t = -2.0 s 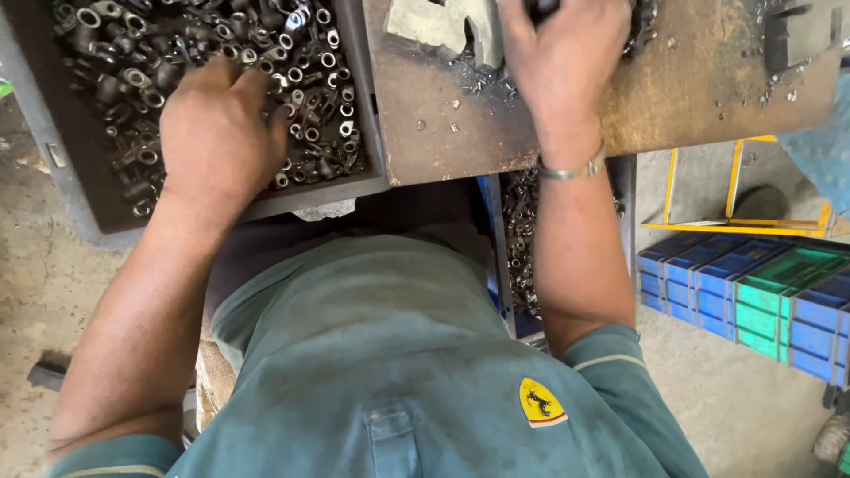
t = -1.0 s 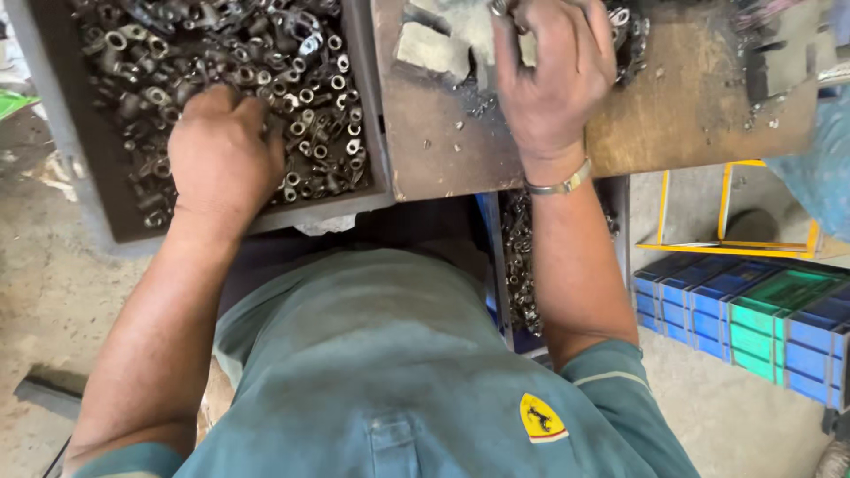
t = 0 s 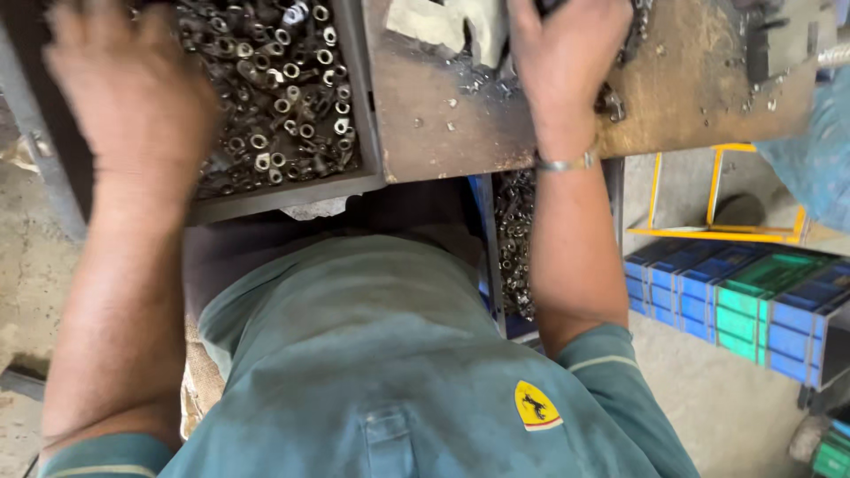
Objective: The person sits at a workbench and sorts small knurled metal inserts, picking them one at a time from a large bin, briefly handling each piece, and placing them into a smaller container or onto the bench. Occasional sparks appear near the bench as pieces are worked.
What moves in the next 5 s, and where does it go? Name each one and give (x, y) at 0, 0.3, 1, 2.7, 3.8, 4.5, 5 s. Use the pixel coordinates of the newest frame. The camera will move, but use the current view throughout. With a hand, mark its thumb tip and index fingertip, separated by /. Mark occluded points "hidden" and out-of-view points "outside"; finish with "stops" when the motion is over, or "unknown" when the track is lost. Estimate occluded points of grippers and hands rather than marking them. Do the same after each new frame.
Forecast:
small metal rocker piece: hidden hidden hidden (508, 5) (445, 79) hidden hidden
small metal rocker piece: hidden hidden hidden hidden (389, 68) (516, 35) (588, 17)
left hand: (184, 85)/(173, 37) (141, 106)/(140, 79) (141, 102)/(132, 83) (346, 144)/(328, 112) (361, 103)/(366, 54) (266, 135)/(228, 128) (276, 147)/(240, 140)

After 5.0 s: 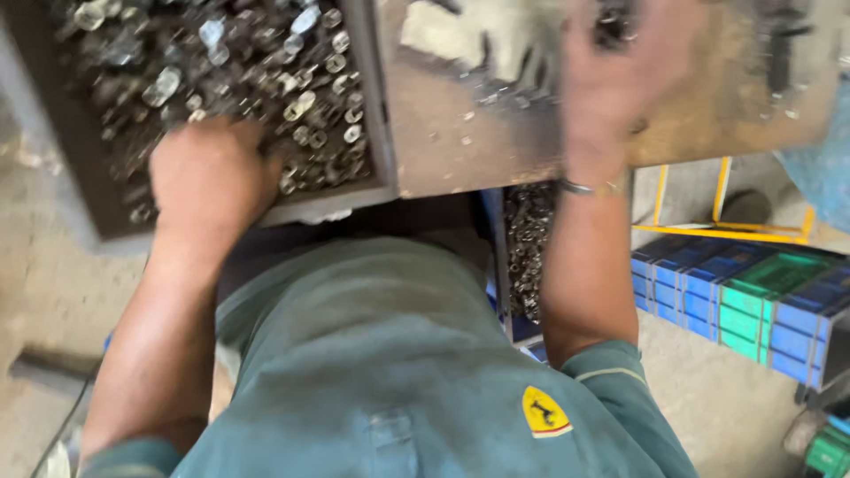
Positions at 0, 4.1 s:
left hand: (288, 151)/(253, 145) (317, 119)/(312, 116)
right hand: outside (521, 12)/(546, 9)

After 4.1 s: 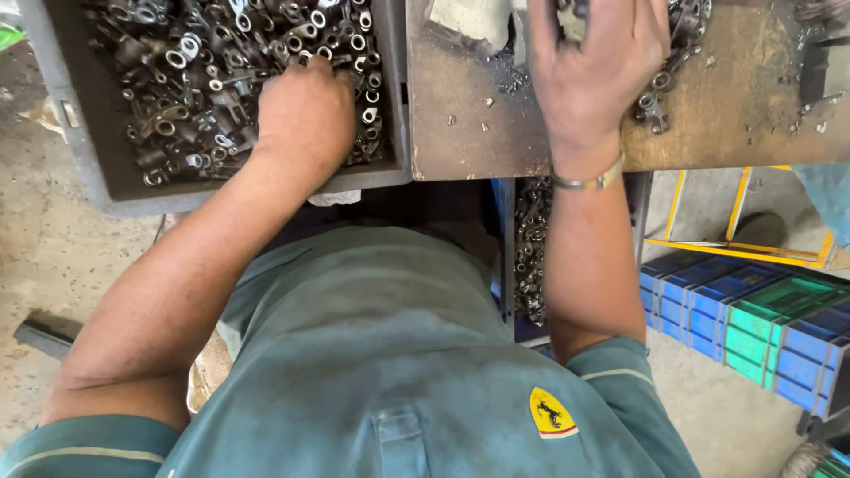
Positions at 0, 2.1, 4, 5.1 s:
left hand: (336, 101)/(332, 98) (317, 129)/(317, 103) (225, 70)/(229, 29) (365, 128)/(360, 96)
right hand: (552, 2)/outside (544, 86)/(585, 60) (604, 31)/(654, 17) unknown

